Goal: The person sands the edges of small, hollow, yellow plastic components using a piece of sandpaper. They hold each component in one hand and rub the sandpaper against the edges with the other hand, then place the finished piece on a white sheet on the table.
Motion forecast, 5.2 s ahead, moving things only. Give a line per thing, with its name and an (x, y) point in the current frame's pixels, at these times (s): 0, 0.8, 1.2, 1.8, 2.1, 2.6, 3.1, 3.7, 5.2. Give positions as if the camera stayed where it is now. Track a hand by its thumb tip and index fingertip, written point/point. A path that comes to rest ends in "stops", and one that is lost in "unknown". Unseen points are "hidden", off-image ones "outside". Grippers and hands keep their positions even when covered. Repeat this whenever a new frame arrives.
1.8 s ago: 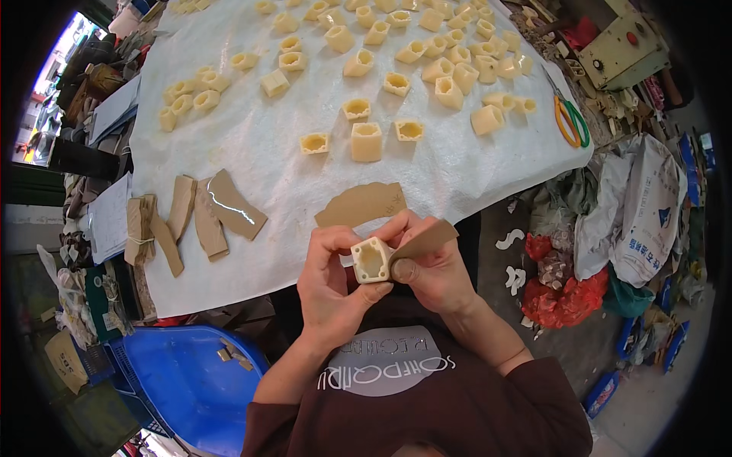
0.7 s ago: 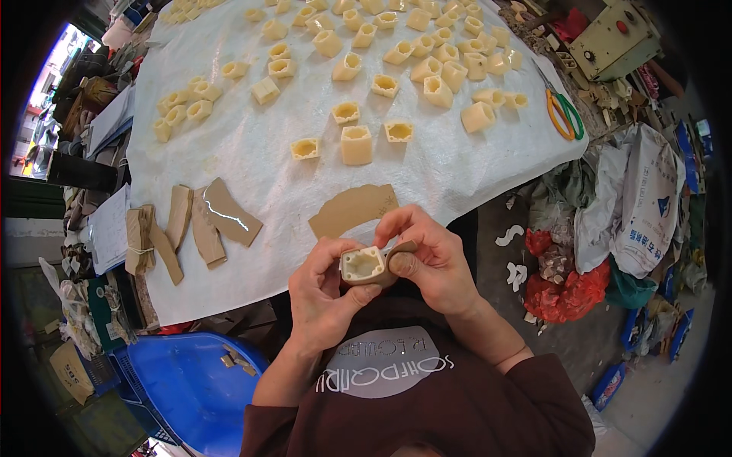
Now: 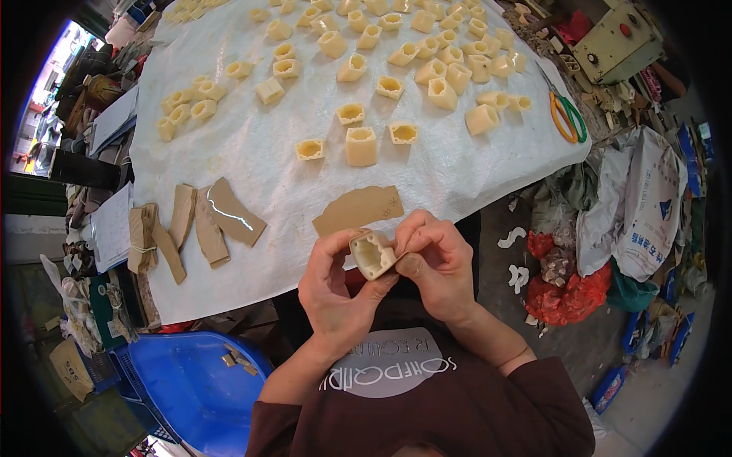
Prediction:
hollow pale yellow plastic block: (372, 256) (372, 266) (369, 266) (368, 264) (372, 263) (380, 276) (382, 278) (375, 267) (370, 256)
curved brown strip: (389, 254) (376, 264) (370, 267) (369, 265) (373, 263) (380, 276) (382, 278) (375, 268) (370, 256)
left hand: (396, 273)/(357, 231) (391, 278)/(366, 250) (397, 283)/(359, 249) (393, 276)/(358, 247) (393, 275)/(366, 245) (409, 290)/(368, 259) (412, 286)/(369, 267) (403, 258)/(362, 255) (392, 253)/(357, 250)
right hand: (393, 267)/(407, 254) (373, 291)/(395, 267) (389, 271)/(399, 266) (392, 270)/(397, 269) (385, 270)/(405, 262) (406, 271)/(383, 225) (404, 261)/(376, 227) (399, 254)/(379, 235) (378, 276)/(372, 234)

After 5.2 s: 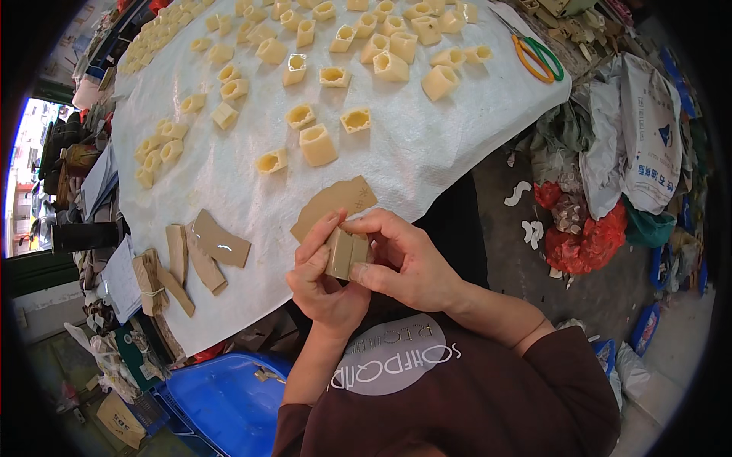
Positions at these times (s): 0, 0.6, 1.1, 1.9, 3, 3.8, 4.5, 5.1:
hollow pale yellow plastic block: (347, 255) (358, 262) (342, 250) (339, 248) (356, 259) (357, 265) (353, 270) (333, 243)
curved brown strip: (347, 255) (358, 262) (335, 252) (333, 246) (353, 247) (353, 253) (349, 262) (331, 244)
left hand: (371, 246)/(327, 254) (383, 255)/(337, 257) (359, 269)/(320, 236) (317, 273)/(333, 210) (352, 276)/(365, 230) (334, 252)/(361, 233) (314, 247)/(355, 216) (329, 255)/(305, 204)
right hand: (359, 273)/(345, 232) (376, 240)/(362, 234) (364, 266)/(344, 210) (387, 238)/(351, 204) (373, 253)/(347, 239) (364, 285)/(351, 243) (361, 281)/(348, 262) (360, 261)/(336, 224)

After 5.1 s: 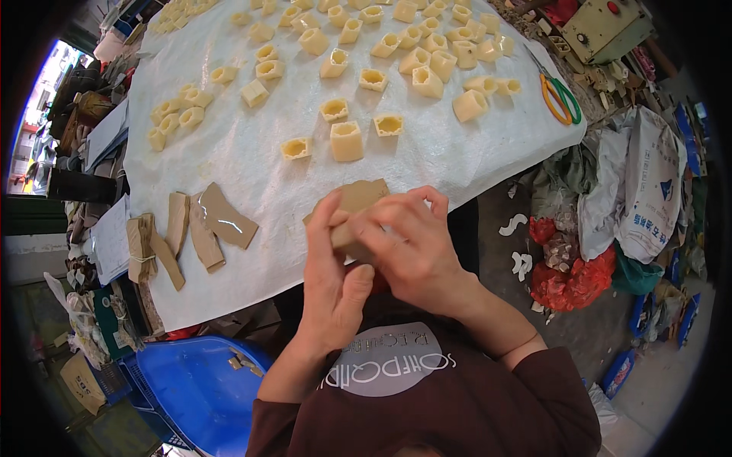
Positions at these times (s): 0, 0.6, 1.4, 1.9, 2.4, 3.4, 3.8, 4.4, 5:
hollow pale yellow plastic block: (352, 238) (367, 237) (362, 238) (388, 274) (387, 269) (393, 273) (388, 252) (384, 260) (215, 331)
curved brown strip: (350, 239) (366, 225) (361, 225) (381, 264) (381, 262) (387, 280) (386, 243) (383, 253) (218, 330)
curved brown strip: (352, 198) (352, 198) (352, 198) (352, 198) (352, 198) (352, 198) (352, 198) (352, 198) (336, 210)
left hand: (350, 248)/(329, 195) (365, 251)/(363, 209) (351, 243)/(362, 215) (376, 281)/(387, 241) (374, 265)/(388, 233) (374, 265)/(398, 244) (371, 250)/(389, 224) (353, 235)/(381, 223) (211, 335)/(205, 323)
right hand: (371, 261)/(360, 219) (385, 246)/(379, 225) (378, 251)/(371, 224) (382, 237)/(370, 250) (377, 244)/(369, 253) (382, 247)/(375, 254) (395, 237)/(364, 231) (392, 249)/(357, 234) (357, 239)/(355, 225)

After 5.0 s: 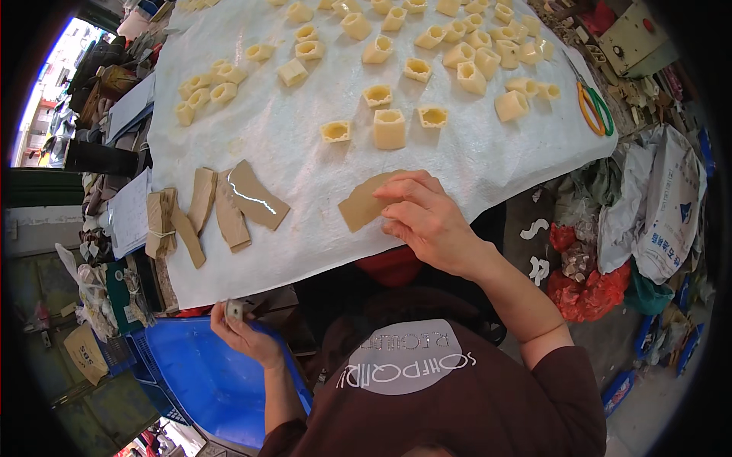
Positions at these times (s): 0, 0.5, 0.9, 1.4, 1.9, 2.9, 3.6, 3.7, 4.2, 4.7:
hollow pale yellow plastic block: (234, 312) hidden hidden hidden (268, 370) stops
curved brown strip: (238, 311) hidden hidden hidden (268, 370) stops
hollow pale yellow plastic block: (335, 131) (335, 131) (335, 131) (328, 136) (373, 258) (384, 269) (382, 256) (379, 257) (351, 222) (376, 255)
curved brown strip: (373, 198) (370, 197) (435, 180) (435, 206) (409, 269) (408, 263) (416, 248) (414, 247) (395, 327) (417, 258)
left hand: (229, 315)/(223, 303) (247, 340)/(238, 339) (247, 270)/(230, 257) (327, 154)/(325, 123) (346, 246)/(380, 233) (376, 268)/(389, 248) (372, 255)/(391, 237) (377, 257)/(392, 236) (337, 222)/(350, 213) (355, 254)/(383, 230)
right hand: (392, 229)/(392, 215) (385, 211)/(387, 202) (433, 185)/(441, 169) (436, 207)/(443, 196) (405, 269)/(412, 260) (410, 260)/(412, 246) (401, 271)/(406, 232) (402, 268)/(410, 239) (411, 308)/(420, 318) (413, 263)/(421, 256)

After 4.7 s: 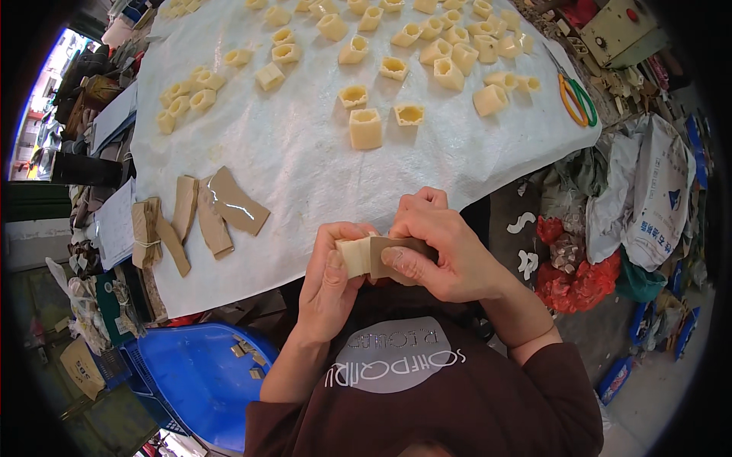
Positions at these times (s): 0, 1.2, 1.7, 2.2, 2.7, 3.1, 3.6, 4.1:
hollow pale yellow plastic block: (355, 256) (366, 256) (376, 259) (377, 256) (376, 254) (381, 255) stops
curved brown strip: (396, 257) (401, 247) (402, 250) (404, 248) (403, 245) (407, 243) (407, 243) (407, 253)
left hand: (332, 256)/(361, 231) (355, 258)/(372, 237) (361, 256)/(384, 237) (362, 252)/(383, 238) (361, 248)/(379, 235) (371, 249)/(387, 239) stops
right hand: (392, 262)/(400, 255) (390, 253)/(400, 244) (397, 255)/(401, 241) (399, 264)/(402, 242) (397, 260)/(400, 239) (399, 248)/(411, 240) (400, 253)/(406, 240) (401, 250)/(410, 245)

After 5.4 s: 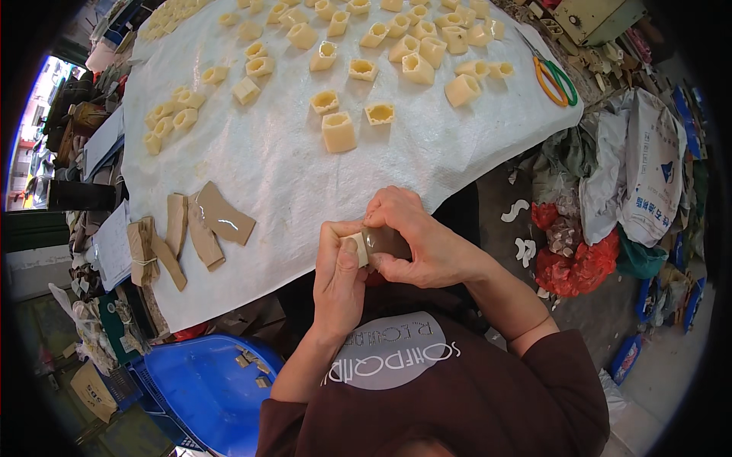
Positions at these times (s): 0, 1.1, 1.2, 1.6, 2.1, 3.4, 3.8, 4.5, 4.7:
hollow pale yellow plastic block: (357, 248) (337, 239) (341, 242) (349, 267) (362, 250) (361, 258) (359, 238) (354, 246) (352, 243)
curved brown strip: (387, 243) (394, 226) (398, 227) (392, 232) (399, 226) (388, 246) (386, 234) (362, 233) (359, 231)
left hand: (343, 239)/(363, 233) (350, 256)/(326, 234) (352, 259)/(330, 237) (360, 287)/(347, 273) (374, 270)/(360, 257) (386, 280)/(363, 237) (391, 255)/(339, 212) (367, 262)/(347, 214) (365, 262)/(348, 215)
right hand: (382, 261)/(369, 230) (363, 295)/(355, 251) (369, 273)/(357, 233) (383, 247)/(387, 241) (383, 251)/(381, 238) (383, 245)/(389, 240) (386, 235)/(393, 227) (370, 253)/(382, 243) (370, 259)/(377, 243)

